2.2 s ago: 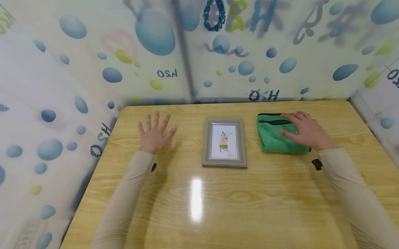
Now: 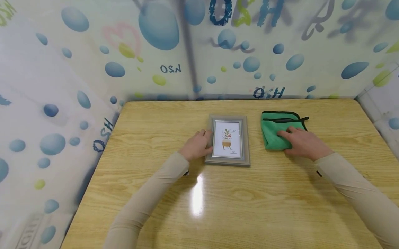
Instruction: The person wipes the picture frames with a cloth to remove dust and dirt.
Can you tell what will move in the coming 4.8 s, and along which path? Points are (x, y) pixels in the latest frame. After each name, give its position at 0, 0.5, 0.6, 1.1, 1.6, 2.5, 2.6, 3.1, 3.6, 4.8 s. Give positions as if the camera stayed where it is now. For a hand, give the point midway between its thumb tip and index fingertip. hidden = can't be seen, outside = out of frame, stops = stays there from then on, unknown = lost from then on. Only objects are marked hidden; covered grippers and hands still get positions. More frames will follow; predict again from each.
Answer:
green cloth with black trim: (283, 130) (282, 129) (282, 128) (279, 116) (243, 105) (234, 114) (233, 114) (222, 114) (217, 113) (225, 113)
right hand: (277, 143) (279, 139) (280, 138) (279, 114) (247, 103) (233, 123) (232, 123) (221, 122) (217, 121) (227, 124)

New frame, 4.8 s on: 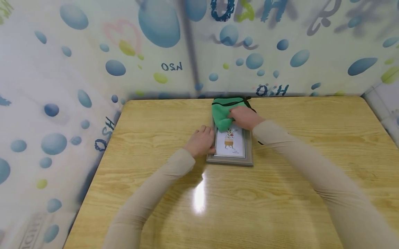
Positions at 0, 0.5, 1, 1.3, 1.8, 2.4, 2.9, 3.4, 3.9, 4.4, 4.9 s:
green cloth with black trim: (228, 112) (217, 111) (232, 112) (237, 113) (238, 113) (231, 111) (222, 111) (239, 111) (236, 111) (223, 111) (236, 111)
left hand: (211, 138) (210, 141) (211, 140) (211, 138) (208, 143) (209, 144) (209, 143) (210, 143) (209, 144) (209, 146) (208, 148)
right hand: (229, 122) (214, 119) (233, 121) (239, 121) (239, 122) (233, 122) (221, 117) (241, 118) (235, 119) (222, 119) (238, 119)

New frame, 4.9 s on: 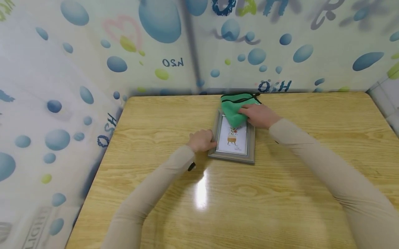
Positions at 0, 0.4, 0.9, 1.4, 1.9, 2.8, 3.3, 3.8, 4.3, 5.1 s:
green cloth with black trim: (238, 108) (246, 109) (245, 108) (229, 106) (239, 107) (261, 111) (259, 110) (261, 118) (262, 131) (263, 112)
gray picture frame: (233, 136) (234, 136) (234, 136) (234, 136) (234, 136) (236, 135) (238, 135) (238, 136) (238, 135) (241, 133)
left hand: (209, 145) (211, 143) (214, 129) (215, 129) (214, 128) (215, 130) (216, 133) (217, 133) (217, 132) (220, 130)
right hand: (239, 115) (247, 118) (246, 117) (227, 114) (240, 114) (252, 120) (249, 119) (252, 131) (251, 148) (251, 121)

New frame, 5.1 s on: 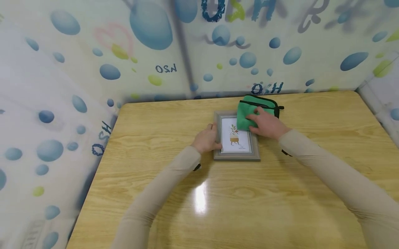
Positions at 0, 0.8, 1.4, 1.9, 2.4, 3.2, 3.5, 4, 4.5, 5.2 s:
green cloth with black trim: (256, 113) (256, 124) (258, 126) (256, 109) (256, 113) (259, 135) (260, 134) (257, 113) (256, 115) (260, 134)
right hand: (244, 123) (247, 139) (248, 140) (244, 120) (246, 125) (251, 154) (248, 149) (245, 123) (245, 127) (249, 153)

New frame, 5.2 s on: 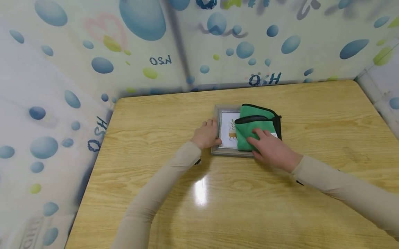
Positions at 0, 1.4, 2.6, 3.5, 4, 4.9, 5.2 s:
green cloth with black trim: (257, 127) (241, 104) (238, 117) (240, 115) (241, 106) (240, 121) (244, 125)
right hand: (247, 146) (222, 112) (228, 135) (228, 130) (222, 116) (227, 138) (237, 144)

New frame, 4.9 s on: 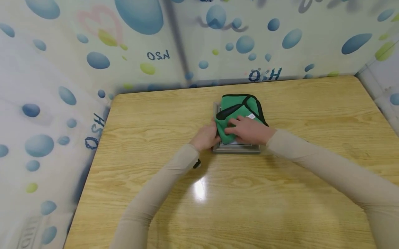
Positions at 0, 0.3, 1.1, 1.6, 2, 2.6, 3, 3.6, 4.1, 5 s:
green cloth with black trim: (240, 118) (244, 122) (239, 104) (237, 107) (239, 116) (246, 124) (248, 108) (230, 95) (229, 99) (228, 100)
left hand: (213, 126) (213, 127) (214, 127) (214, 126) (214, 128) (214, 128) (215, 126) (215, 126) (218, 139) (228, 148)
right hand: (227, 136) (237, 142) (228, 114) (222, 120) (225, 132) (243, 141) (242, 120) (212, 101) (209, 109) (207, 112)

